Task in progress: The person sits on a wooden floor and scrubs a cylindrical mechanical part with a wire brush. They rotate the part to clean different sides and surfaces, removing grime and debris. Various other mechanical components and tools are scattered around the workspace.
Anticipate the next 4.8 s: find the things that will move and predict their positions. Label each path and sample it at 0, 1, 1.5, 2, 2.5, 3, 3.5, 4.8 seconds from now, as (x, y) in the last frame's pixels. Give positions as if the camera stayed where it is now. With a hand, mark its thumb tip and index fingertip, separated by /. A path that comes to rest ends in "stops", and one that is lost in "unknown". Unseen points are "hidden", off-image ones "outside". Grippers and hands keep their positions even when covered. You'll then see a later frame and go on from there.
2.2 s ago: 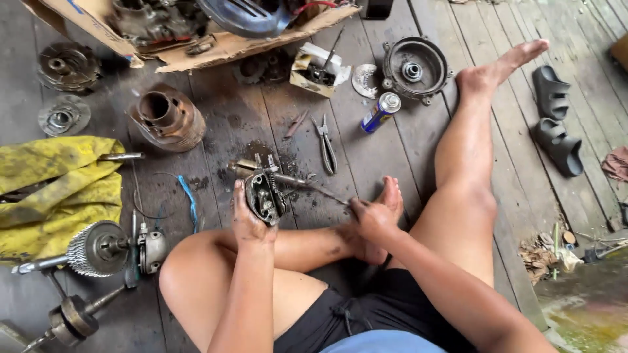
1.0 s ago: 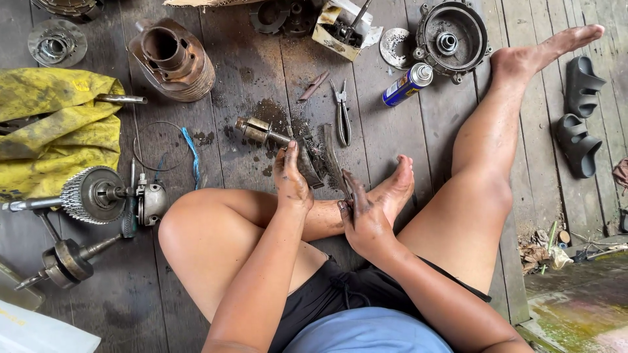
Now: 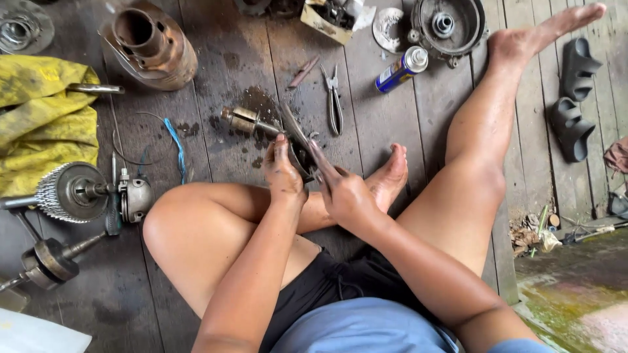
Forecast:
small greasy metal engine part: (299, 157) (258, 144) (284, 151) (296, 156) (284, 151) (294, 158) (293, 152) (282, 163)
wire brush: (302, 139) (373, 134) (351, 151) (332, 125) (343, 146) (337, 180) (333, 165) (321, 159)
left hand: (278, 138)/(286, 142) (223, 129)/(240, 118) (260, 140)/(269, 130) (278, 166)/(271, 134) (262, 138)/(274, 129) (277, 140)/(283, 143) (273, 138)/(270, 129) (261, 151)/(273, 131)
right hand: (319, 188)/(313, 158) (370, 161)/(375, 131) (347, 182)/(359, 170) (336, 166)/(340, 146) (351, 175)/(359, 158) (362, 194)/(370, 192) (355, 184)/(366, 180) (330, 184)/(329, 179)

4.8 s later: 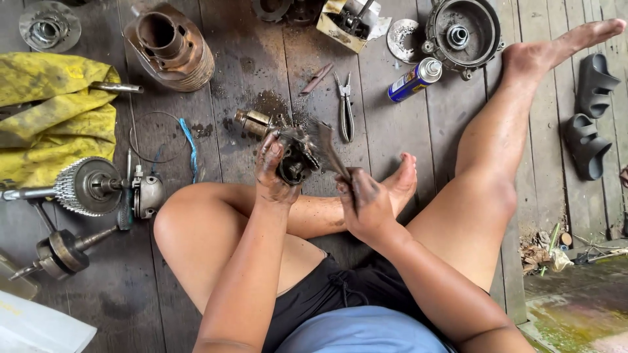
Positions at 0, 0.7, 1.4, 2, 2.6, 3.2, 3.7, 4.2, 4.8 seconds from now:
small greasy metal engine part: (295, 160) (287, 154) (286, 145) (280, 143) (276, 147) (276, 140) (281, 156) (273, 162) (279, 156)
wire brush: (335, 159) (338, 170) (349, 157) (331, 153) (352, 159) (353, 164) (319, 167) (338, 163) (339, 163)
left hand: (276, 146)/(289, 128) (264, 141)/(279, 125) (259, 130)/(276, 122) (260, 128)/(264, 123) (254, 135)/(259, 126) (269, 147)/(252, 118) (273, 155)/(255, 136) (260, 158)/(255, 135) (265, 149)/(261, 133)
right hand: (342, 185)/(340, 180) (344, 190)/(353, 194) (353, 180)/(353, 179) (334, 178)/(338, 178) (351, 180)/(355, 180) (359, 185)/(368, 180) (341, 196)/(338, 193) (357, 183)/(365, 181) (354, 177)/(368, 165)

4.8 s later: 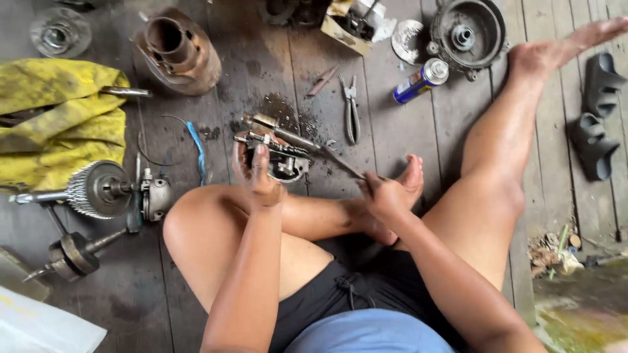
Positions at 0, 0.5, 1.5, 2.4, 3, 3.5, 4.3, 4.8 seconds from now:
small greasy metal engine part: (282, 159) (314, 164) (319, 158) (334, 158) (322, 164) (309, 157) (331, 160) (333, 164)
wire brush: (341, 164) (347, 172) (387, 152) (379, 148) (369, 163) (358, 160) (367, 138) (384, 152)
left hand: (268, 152)/(264, 137) (309, 153)/(310, 143) (302, 145)/(309, 136) (353, 162)/(335, 144) (348, 172)/(331, 150) (333, 166)/(313, 144) (346, 167)/(334, 150) (342, 170)/(326, 154)
right hand: (356, 178)/(371, 166) (377, 173)/(363, 172) (401, 159)/(388, 179) (390, 170)/(383, 179) (391, 177)/(398, 175) (375, 173)/(384, 174) (388, 160)/(393, 148) (395, 174)/(403, 176)

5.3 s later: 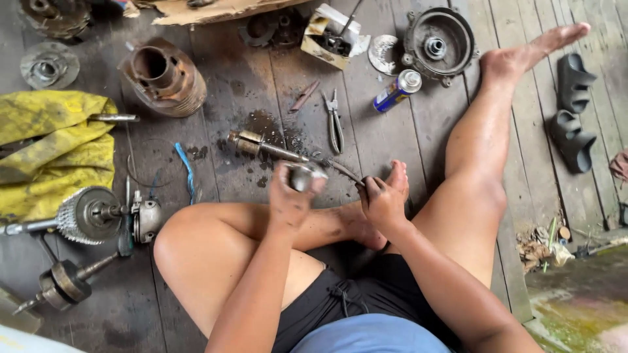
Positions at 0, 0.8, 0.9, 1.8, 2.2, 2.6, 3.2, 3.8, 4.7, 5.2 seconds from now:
small greasy metal engine part: (305, 176) (302, 173) (308, 175) (311, 181) (306, 176) (312, 184) (311, 185) (298, 169) (256, 169) (295, 173)
wire brush: (345, 173) (355, 160) (338, 163) (382, 153) (364, 175) (357, 180) (354, 182) (365, 151) (367, 177) (352, 158)
left hand: (322, 181)/(303, 165) (326, 175)/(303, 160) (327, 175)/(305, 159) (314, 192)/(310, 163) (317, 190)/(291, 144) (330, 194)/(302, 137) (330, 199)/(303, 136) (319, 182)/(268, 136) (262, 178)/(242, 152) (308, 185)/(257, 130)
right hand: (358, 183)/(368, 185) (360, 172)/(370, 179) (353, 176)/(362, 179) (387, 170)/(382, 192) (385, 184)/(391, 183) (378, 186)/(382, 185) (369, 191)/(371, 187) (379, 168)/(380, 167) (388, 183)/(389, 171) (367, 171)/(368, 174)

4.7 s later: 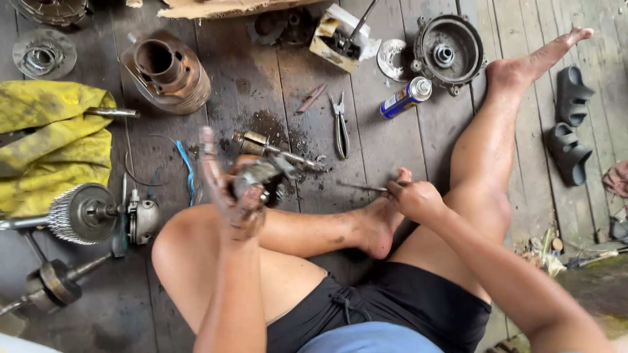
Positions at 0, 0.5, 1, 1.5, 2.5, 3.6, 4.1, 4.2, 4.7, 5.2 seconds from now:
small greasy metal engine part: (261, 179) (301, 185) (300, 194) (295, 190) (297, 186) (296, 184) (290, 178) (294, 183) (311, 182) (305, 178)
wire brush: (369, 187) (359, 171) (353, 189) (391, 157) (372, 176) (353, 176) (349, 171) (329, 193) (342, 176) (337, 180)
left hand: (267, 190)/(247, 161) (314, 198)/(265, 139) (310, 203)/(284, 146) (286, 182)/(276, 149) (278, 156)/(306, 163) (286, 179)/(279, 163) (269, 166)/(270, 158) (280, 173)/(284, 159) (299, 177)/(300, 163) (291, 163)/(287, 155)
right hand: (389, 195)/(391, 183) (374, 186)/(374, 188) (364, 196)/(370, 192) (389, 178)/(384, 186) (380, 196)/(373, 203) (362, 189)/(369, 190) (359, 185)/(367, 186) (351, 191)/(358, 185) (354, 187)/(359, 181) (354, 195)/(362, 197)

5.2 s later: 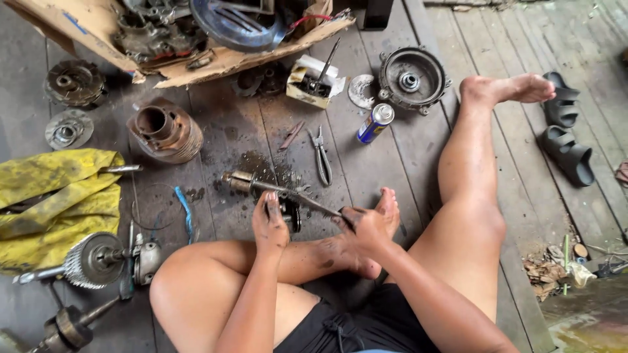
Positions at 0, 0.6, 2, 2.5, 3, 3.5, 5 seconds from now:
small greasy metal engine part: (289, 210) (291, 205) (281, 207) (284, 207) (276, 211) (280, 207) (282, 208)
left hand: (272, 198)/(271, 191) (276, 194)/(277, 185) (268, 186)/(268, 184) (275, 215)/(275, 191) (271, 197)/(262, 188) (270, 193)/(274, 190) (268, 189)/(272, 188)
right hand: (336, 219)/(346, 220) (343, 225)/(351, 237) (332, 217)/(338, 211) (329, 215)/(331, 205) (350, 223)/(352, 211) (342, 231)/(349, 222) (340, 222)/(349, 221)

